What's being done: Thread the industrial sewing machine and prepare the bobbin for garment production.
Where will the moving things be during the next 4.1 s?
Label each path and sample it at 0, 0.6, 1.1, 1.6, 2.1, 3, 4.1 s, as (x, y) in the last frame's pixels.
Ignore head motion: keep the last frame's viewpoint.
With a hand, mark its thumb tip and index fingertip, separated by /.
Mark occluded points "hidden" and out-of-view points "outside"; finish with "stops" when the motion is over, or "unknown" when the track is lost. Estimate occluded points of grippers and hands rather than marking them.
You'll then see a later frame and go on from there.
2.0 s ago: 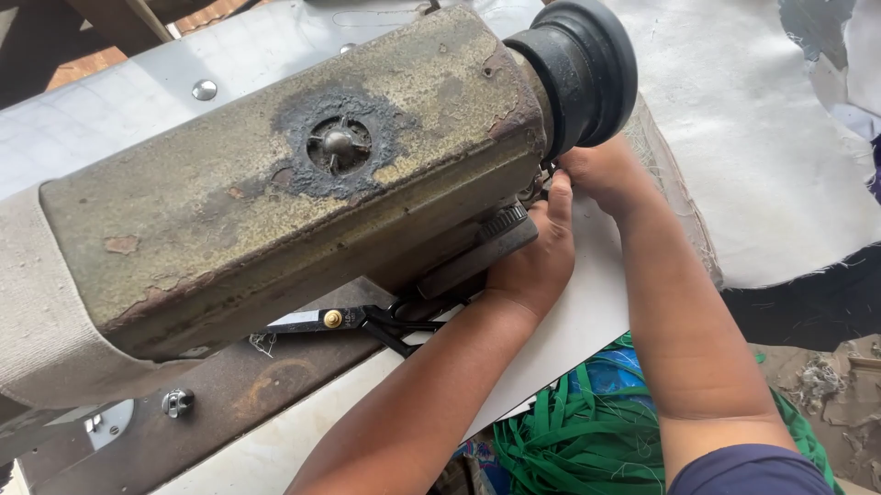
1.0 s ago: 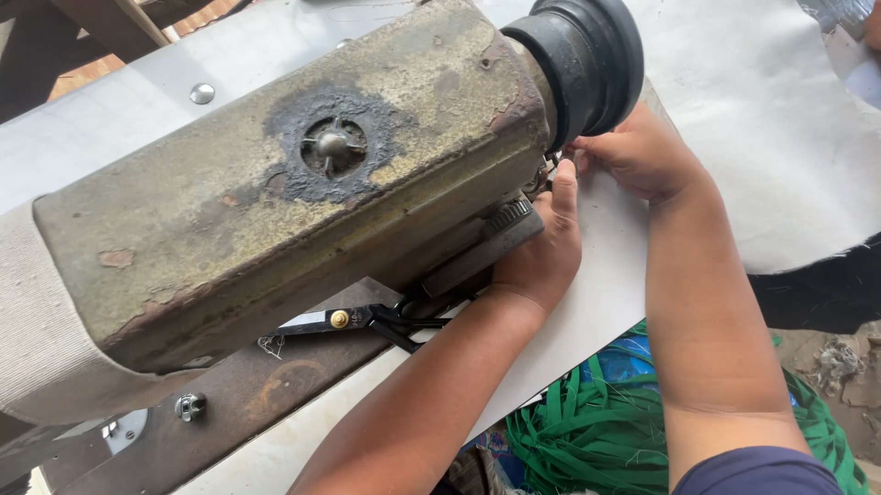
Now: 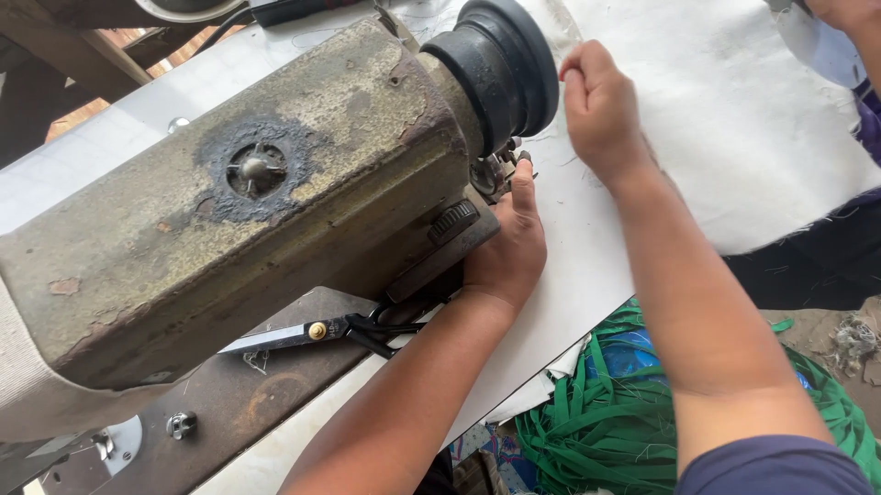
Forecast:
black-handled tailor scissors: (336, 330) (336, 330) (336, 330) (333, 325) (583, 390) (581, 258) (681, 335)
left hand: (515, 199)/(521, 159) (522, 203)/(521, 155) outside outside/(424, 494) (435, 494)/outside (441, 493)/(429, 494) outside/(439, 484)
right hand: (577, 72)/(565, 82) (615, 145)/(613, 122) (513, 135)/(522, 145) (424, 355)/(415, 318) (623, 449)/(629, 443) (648, 289)/(624, 321) (731, 403)/(712, 387)

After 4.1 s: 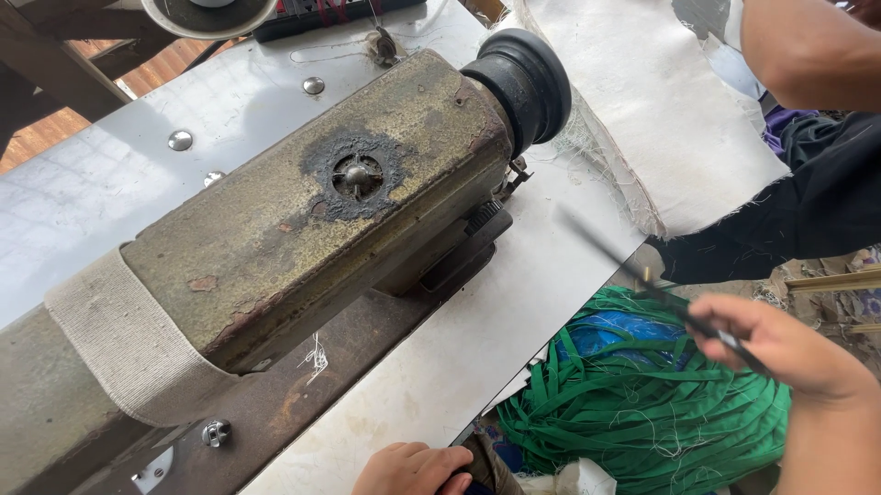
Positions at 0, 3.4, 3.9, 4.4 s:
black-handled tailor scissors: (663, 297) (308, 378) stops
left hand: (465, 472)/(464, 460) (436, 441)/(432, 455) (495, 215)/(500, 177) (482, 210)/(490, 174)
right hand: (700, 351)/(683, 341) (496, 144)/(502, 152) (487, 147)/(478, 139) (489, 131)/(494, 143)

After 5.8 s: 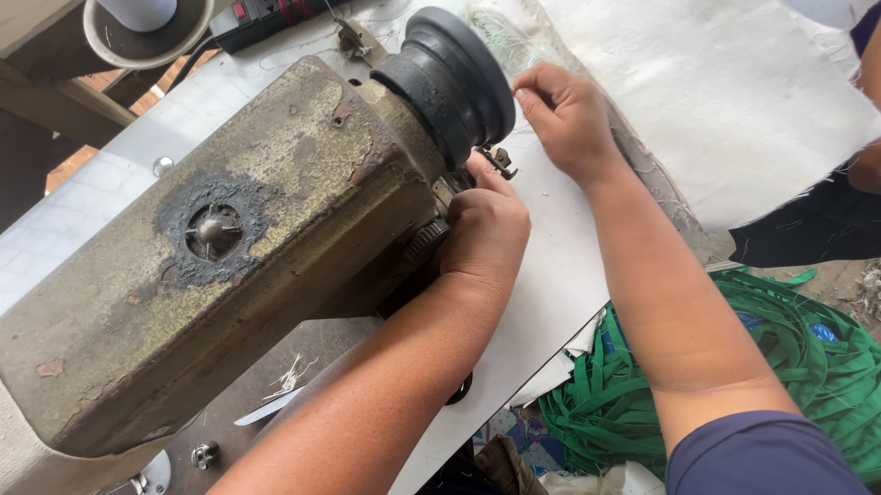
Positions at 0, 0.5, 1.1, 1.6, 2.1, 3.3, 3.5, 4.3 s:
left hand: (472, 204)/(473, 167) (475, 203)/(475, 163) (474, 208)/(475, 167) (473, 201)/(479, 163) (475, 200)/(479, 163) (477, 198)/(486, 172) (474, 202)/(483, 168) (484, 200)/(494, 176)
right hand: (520, 92)/(512, 100) (525, 101)/(531, 109) (501, 133)/(504, 139) (539, 82)/(538, 95) (550, 68)/(546, 81) (528, 71)/(525, 84) (546, 19)/(541, 24) (522, 108)/(540, 135)

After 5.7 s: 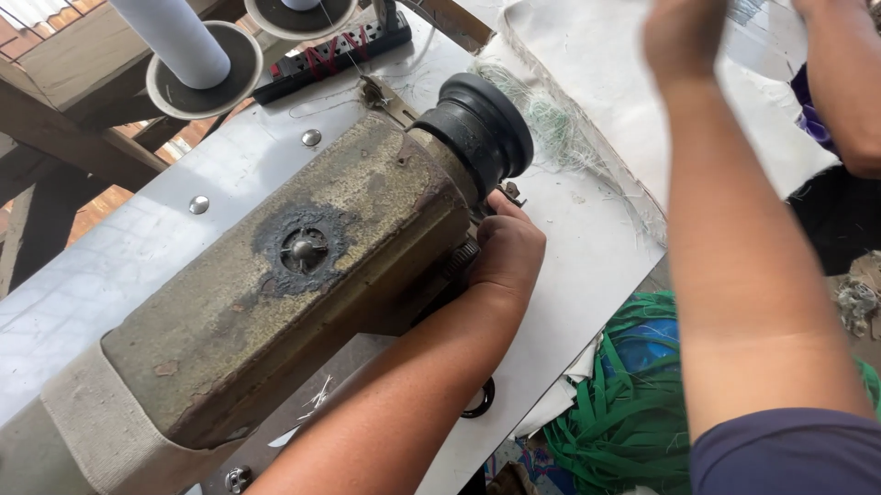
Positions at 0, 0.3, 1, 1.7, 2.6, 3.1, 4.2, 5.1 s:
metal bobbin case: (237, 480) (237, 480) (237, 480) (237, 480) (237, 480) (237, 480) outside outside
bobbin wound with white thread: hidden hidden hidden hidden (530, 290) hidden outside outside
left hand: (493, 229)/(501, 198) (496, 232)/(503, 202) (487, 235)/(495, 213) (505, 227)/(508, 209) (319, 470)/(332, 448) outside outside outside

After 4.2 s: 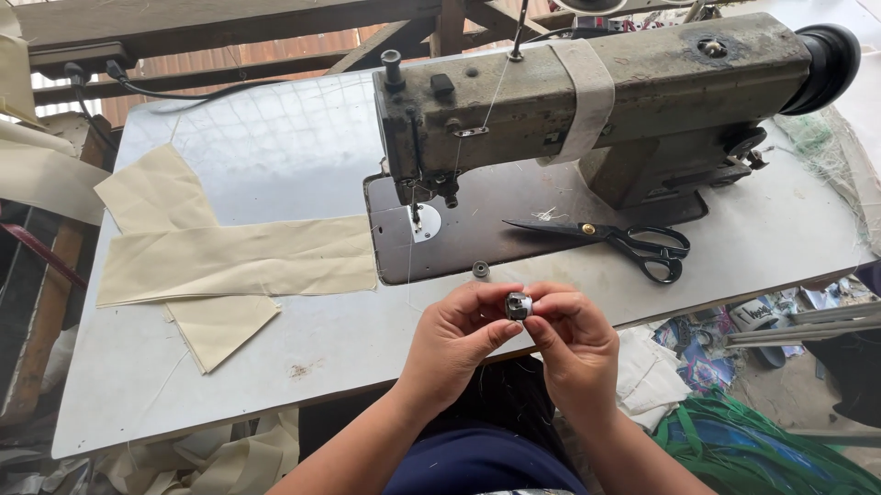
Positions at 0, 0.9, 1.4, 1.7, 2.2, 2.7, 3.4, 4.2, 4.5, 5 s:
metal bobbin case: (516, 305) (451, 302) (435, 293) (433, 292) (418, 287) (420, 298) (422, 312) (426, 287) (421, 293) (423, 307)
bobbin wound with white thread: (522, 305) (454, 297) (449, 289) (451, 287) (449, 266) (433, 271) (449, 266) (424, 281) (419, 287) (421, 305)
left hand: (520, 327)/(522, 293) (450, 291)/(467, 296) (443, 292)/(447, 283) (445, 288)/(444, 286) (407, 269)/(435, 263) (419, 276)/(424, 255) (421, 326)/(416, 297) (426, 294)/(423, 276) (425, 300)/(423, 277) (427, 318)/(428, 294)
right hand: (531, 321)/(537, 314) (464, 304)/(465, 270) (455, 297)/(453, 275) (468, 276)/(465, 282) (460, 271)/(456, 271) (440, 274)/(436, 274) (459, 276)/(455, 277) (443, 301)/(440, 300) (445, 294)/(441, 296) (456, 265)/(452, 272)

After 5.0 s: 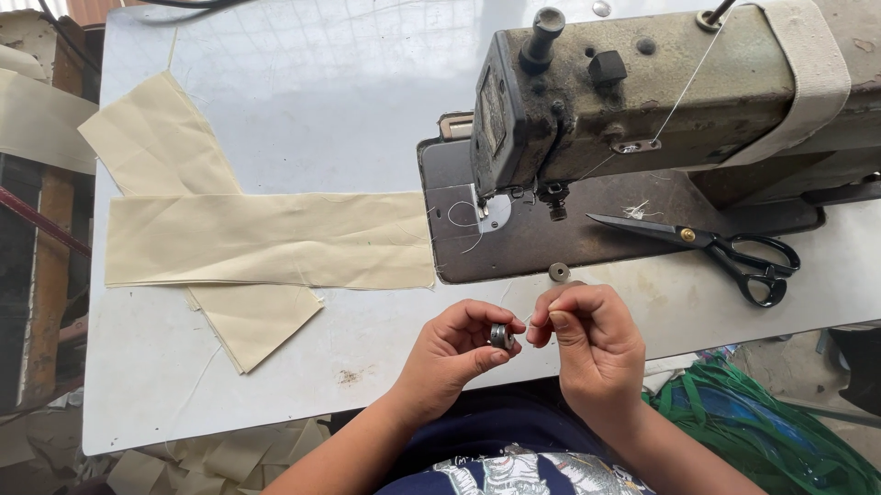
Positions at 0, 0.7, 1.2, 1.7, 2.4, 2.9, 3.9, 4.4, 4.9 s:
metal bobbin case: (500, 336) (500, 349) (493, 317) (490, 329) (483, 311) (493, 333) (485, 329) (483, 329) (478, 371)
bobbin wound with white thread: (500, 336) (500, 349) (493, 317) (490, 329) (483, 311) (493, 333) (485, 329) (483, 329) hidden
left hand: (508, 354)/(507, 322) (514, 369)/(511, 336) (500, 342)/(505, 296) (486, 329)/(489, 313) (487, 328)/(496, 285) (504, 349)/(512, 307) (504, 345)/(495, 320) (501, 344)/(490, 320) (476, 358)/(486, 358)
right hand: (560, 309)/(554, 316) (559, 311)/(555, 311) (565, 291)/(561, 293) (507, 332)/(505, 335) (514, 328)/(507, 325) (534, 317)/(528, 317) (544, 360)/(539, 363) (532, 371)/(524, 378) (555, 385)/(544, 378)

